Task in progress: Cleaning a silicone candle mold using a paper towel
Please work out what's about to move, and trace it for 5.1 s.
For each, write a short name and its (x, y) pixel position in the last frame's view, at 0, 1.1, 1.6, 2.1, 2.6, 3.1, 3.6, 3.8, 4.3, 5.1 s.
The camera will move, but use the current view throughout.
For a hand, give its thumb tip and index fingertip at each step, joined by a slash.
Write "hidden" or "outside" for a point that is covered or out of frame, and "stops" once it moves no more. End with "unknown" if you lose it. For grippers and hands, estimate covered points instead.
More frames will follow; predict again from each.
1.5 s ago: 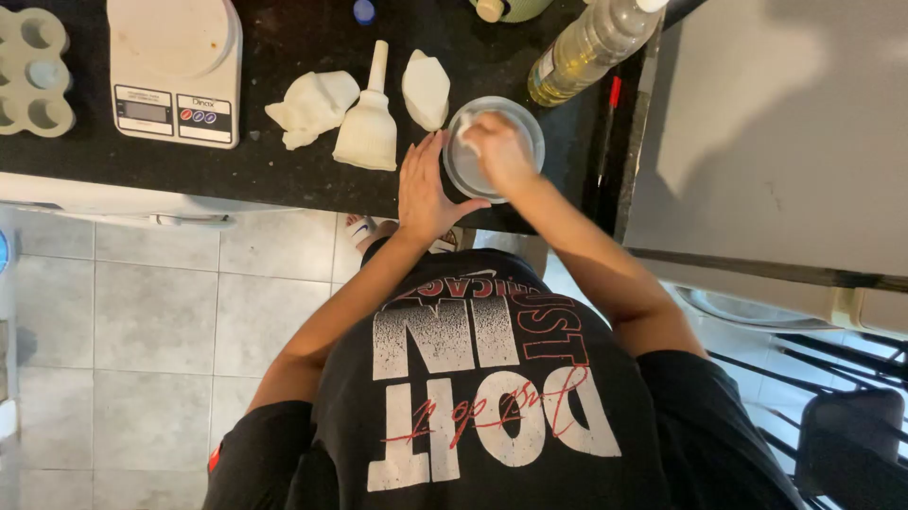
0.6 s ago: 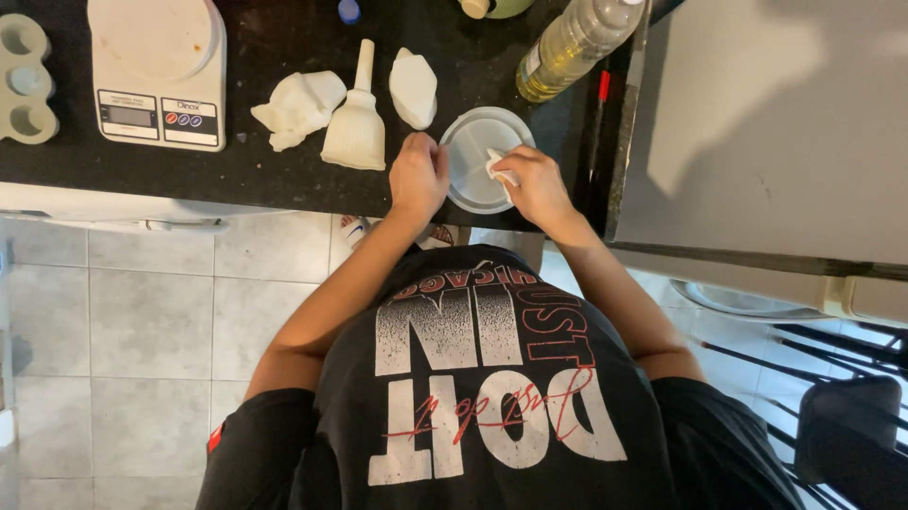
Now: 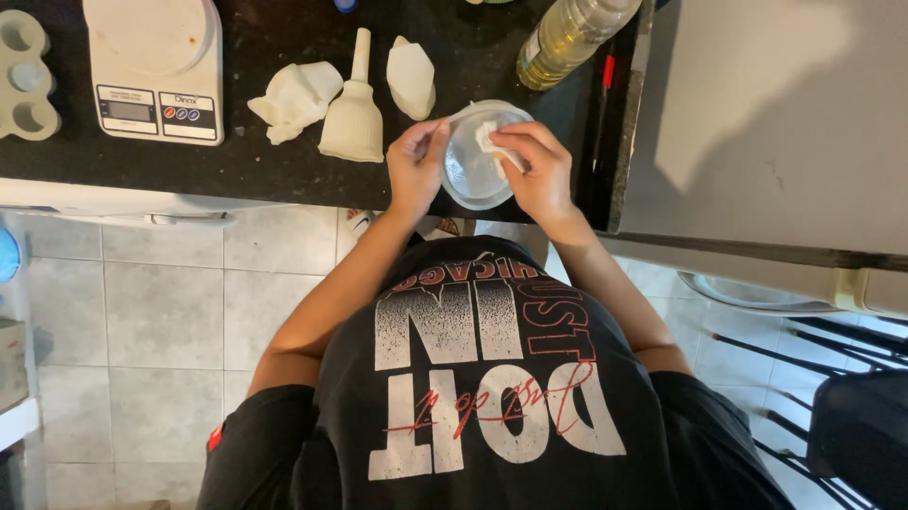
round translucent silicone mold: (484, 154) (471, 152) (474, 159) (489, 134) (473, 111) (485, 109) (478, 106) (465, 112) (446, 112) (428, 115)
crumpled white paper towel: (492, 143) (523, 146) (549, 153) (559, 137) (544, 143) (554, 121) (558, 125) (542, 134) (526, 143) (524, 124)
left hand: (446, 123)/(449, 120) (417, 104)/(421, 112) (420, 117)/(427, 118) (440, 154)/(438, 149) (408, 122)/(412, 97) (422, 136)/(455, 155) (456, 176)/(447, 138) (443, 164)/(431, 123) (419, 130)/(432, 116) (432, 151)/(447, 142)
right hand: (495, 150)/(491, 137) (527, 136)/(530, 125) (549, 140)/(542, 128) (560, 122)/(550, 105) (544, 125)/(532, 114) (558, 103)/(545, 89) (563, 113)/(557, 96) (545, 121)/(536, 114) (535, 130)/(527, 126) (542, 125)/(515, 118)

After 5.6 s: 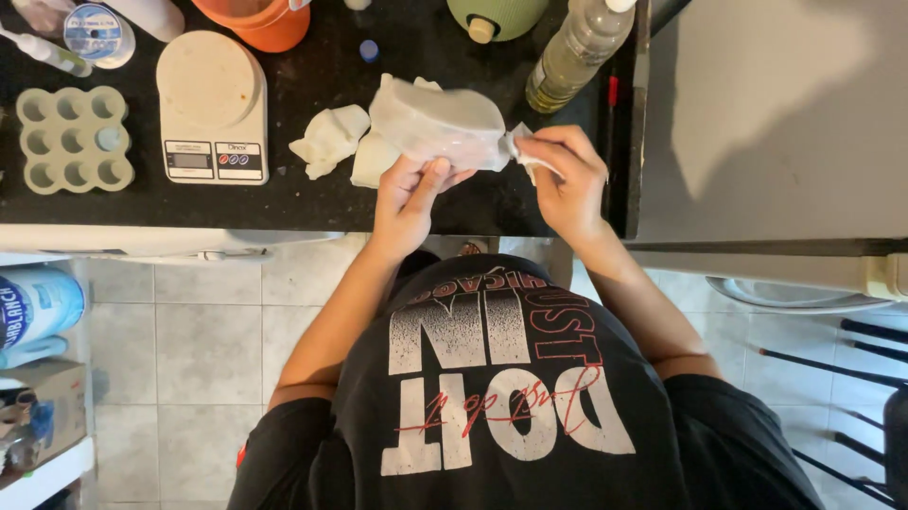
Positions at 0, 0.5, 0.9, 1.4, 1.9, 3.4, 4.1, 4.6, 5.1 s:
round translucent silicone mold: (443, 125) (466, 115) (468, 126) (473, 122) (478, 128) (467, 115) (475, 122) (468, 128) (470, 90)
crumpled white paper towel: (521, 147) (486, 145) (508, 160) (497, 160) (495, 148) (529, 152) (562, 166) (507, 152) (538, 151)
left hand: (441, 163)/(453, 157) (468, 153)/(465, 128) (461, 163)/(471, 145) (459, 157)/(472, 133) (471, 158)/(482, 148) (449, 135)/(461, 132) (427, 124)/(438, 129) (471, 148)/(479, 149) (458, 133)/(471, 126)
right hand: (539, 147)/(521, 142) (501, 146)/(479, 141) (525, 157)/(502, 153) (512, 161)/(493, 157) (513, 154)/(492, 145) (538, 161)/(519, 154) (567, 163)/(557, 148) (515, 158)/(501, 155) (542, 150)/(528, 150)

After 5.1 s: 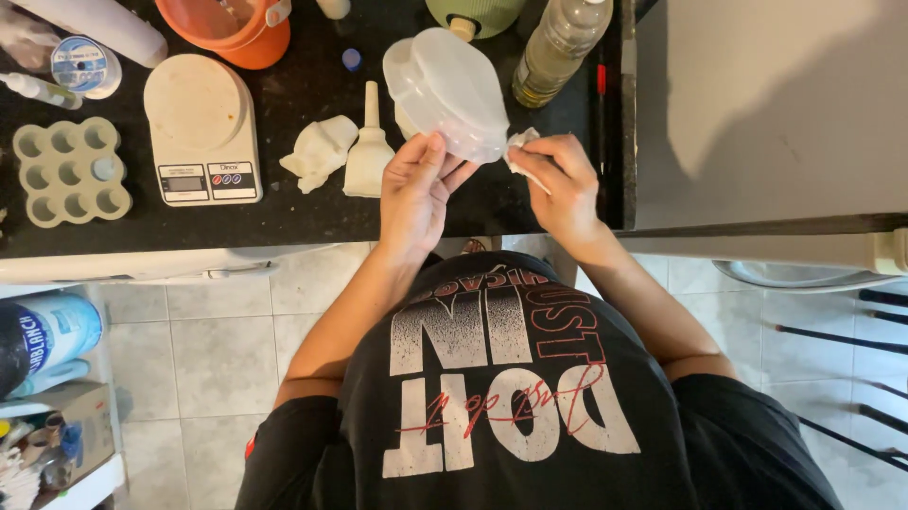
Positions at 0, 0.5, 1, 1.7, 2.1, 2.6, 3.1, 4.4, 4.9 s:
round translucent silicone mold: (447, 95) (440, 113) (452, 119) (448, 114) (432, 128) (430, 129) (420, 126) (400, 129) (399, 100)
crumpled white paper towel: (521, 152) (513, 153) (549, 146) (536, 149) (480, 150) (508, 123) (469, 145) (497, 121) (503, 104)
left hand: (438, 139)/(451, 131) (425, 144)/(438, 137) (375, 123)/(398, 102) (457, 165)/(431, 125) (470, 161)/(463, 157) (462, 164)/(458, 169) (462, 163)/(454, 187) (437, 164)/(436, 161) (437, 146)/(434, 138)
right hand: (524, 150)/(510, 152) (522, 154)/(507, 157) (557, 136)/(536, 125) (544, 142)/(536, 121) (483, 146)/(472, 147) (515, 133)/(498, 135) (473, 154)/(464, 140) (515, 123)/(489, 127) (526, 102)/(491, 111)

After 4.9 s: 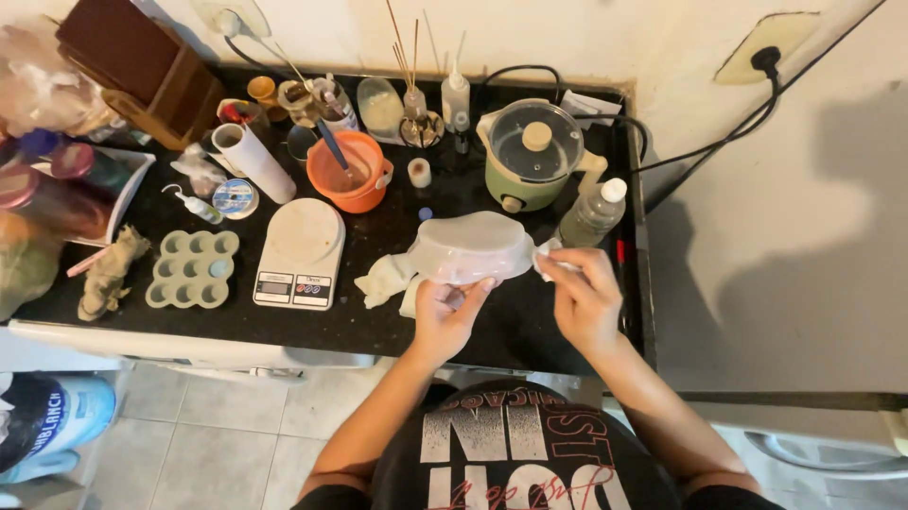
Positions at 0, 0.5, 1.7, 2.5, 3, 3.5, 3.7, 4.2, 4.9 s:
round translucent silicone mold: (471, 248) (462, 257) (386, 231) (404, 256) (399, 241) (404, 242) (433, 244) (417, 255) (419, 252)
crumpled white paper towel: (548, 258) (495, 272) (492, 251) (477, 275) (502, 252) (459, 234) (395, 264) (416, 264) (510, 262)
left hand: (493, 282)/(492, 276) (489, 283)/(489, 290) (394, 275)/(389, 256) (422, 336)/(415, 256) (420, 270)/(417, 244) (431, 271)/(442, 261) (432, 277)/(443, 274) (438, 283)/(449, 270) (398, 295)/(407, 261)
right hand: (563, 259)/(539, 262) (511, 278)/(486, 277) (502, 245)/(485, 244) (480, 268)/(481, 271) (512, 256)/(499, 249) (469, 239)/(451, 234) (410, 264)/(396, 257) (428, 258)/(417, 260) (512, 254)/(501, 240)

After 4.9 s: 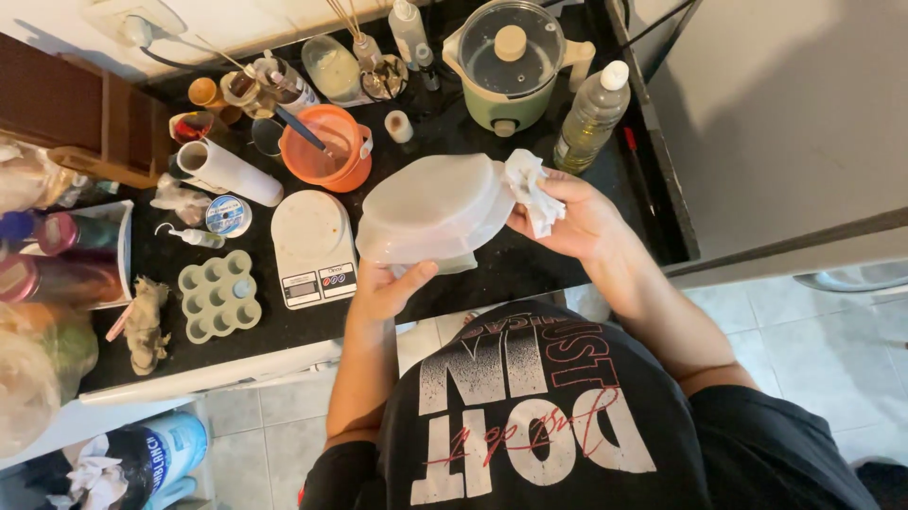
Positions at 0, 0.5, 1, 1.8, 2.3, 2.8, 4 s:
crumpled white paper towel: (531, 190) (520, 204) (532, 185) (446, 241) (466, 231) (477, 211) (431, 247)
left hand: (429, 261)/(427, 225) (465, 260)/(444, 221) (456, 233)/(457, 212) (423, 238)/(460, 220) (424, 238)/(470, 222) (423, 225)/(469, 235) (481, 225)/(494, 196)
right hand: (531, 181)/(514, 170) (523, 202)/(515, 188) (536, 187)/(534, 181) (456, 221)/(435, 230) (477, 210)/(455, 218) (491, 197)/(468, 204) (427, 236)/(428, 240)

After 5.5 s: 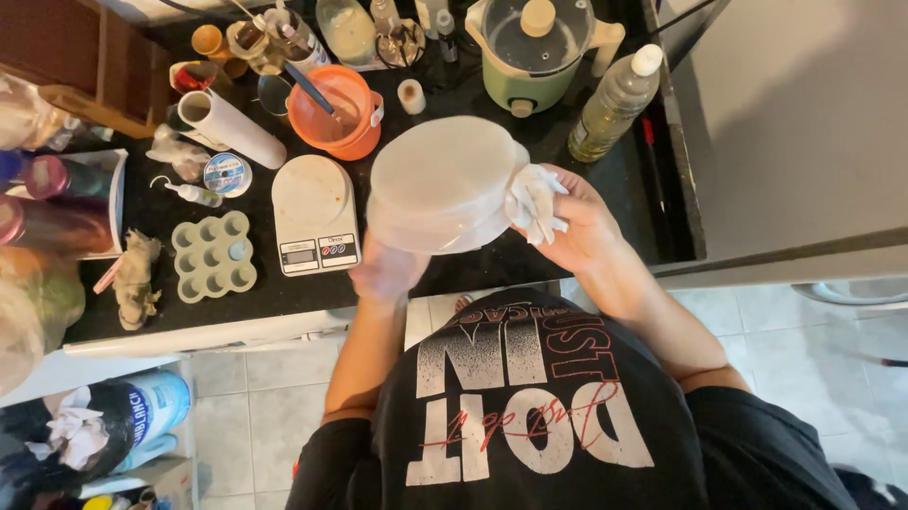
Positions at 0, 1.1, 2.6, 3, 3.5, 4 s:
round translucent silicone mold: (445, 186) (439, 202) (460, 218) (467, 216) (456, 209) (444, 216)
crumpled white paper towel: (535, 201) (463, 233) (525, 194) (537, 190) (576, 180) (549, 199)
left hand: (395, 242)/(403, 185) (492, 229)/(485, 204) (486, 245)/(504, 214) (479, 251)/(498, 223) (426, 244)/(435, 201) (399, 192)/(423, 147)
right hand: (536, 197)/(529, 189) (466, 208)/(452, 222) (537, 181)/(516, 195) (551, 182)/(524, 193) (583, 177)/(581, 162) (553, 190)/(553, 192)

